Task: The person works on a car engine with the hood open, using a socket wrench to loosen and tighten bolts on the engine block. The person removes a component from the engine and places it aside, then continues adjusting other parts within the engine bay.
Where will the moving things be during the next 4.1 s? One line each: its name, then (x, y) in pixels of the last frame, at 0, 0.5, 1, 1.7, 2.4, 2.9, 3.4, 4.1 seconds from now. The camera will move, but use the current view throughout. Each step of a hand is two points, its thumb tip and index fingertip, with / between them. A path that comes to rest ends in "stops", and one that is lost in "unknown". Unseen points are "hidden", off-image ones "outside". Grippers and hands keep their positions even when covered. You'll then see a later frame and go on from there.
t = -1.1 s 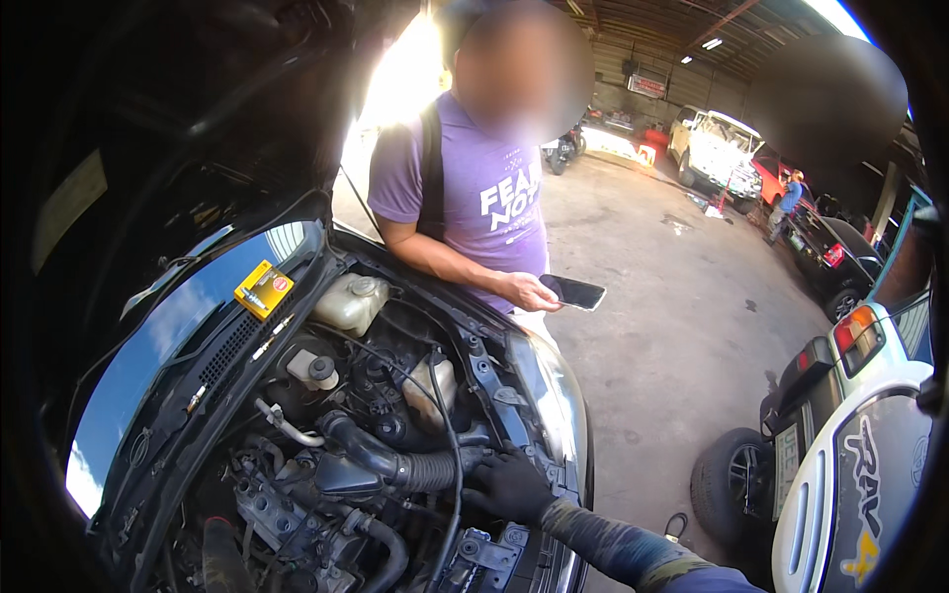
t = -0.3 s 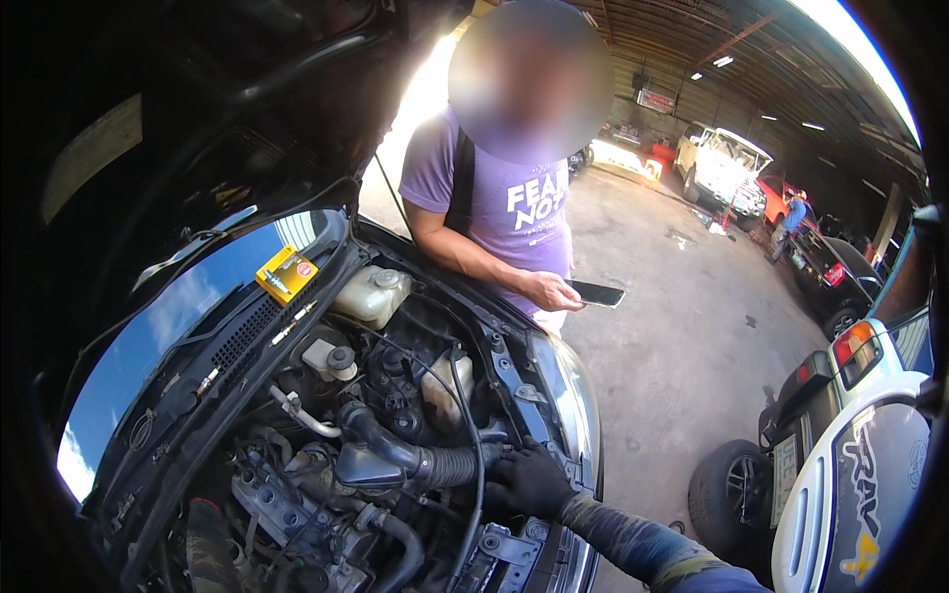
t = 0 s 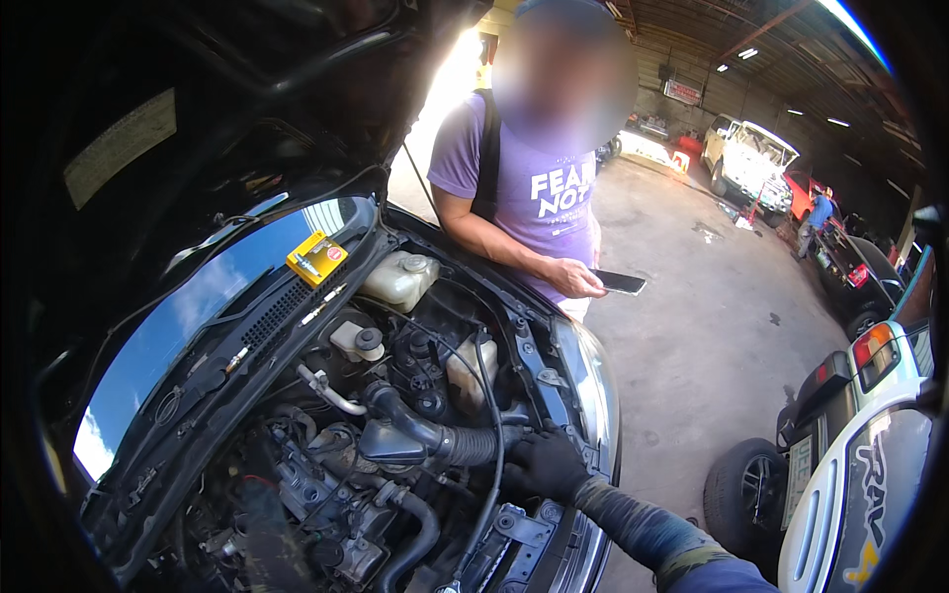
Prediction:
left hand: (254, 447)/(251, 428) (249, 447)/(242, 431) (276, 433)/(275, 421) (258, 445)/(252, 426) (246, 438)/(238, 421) (279, 439)/(271, 425) (250, 442)/(245, 427) (249, 440)/(236, 416)

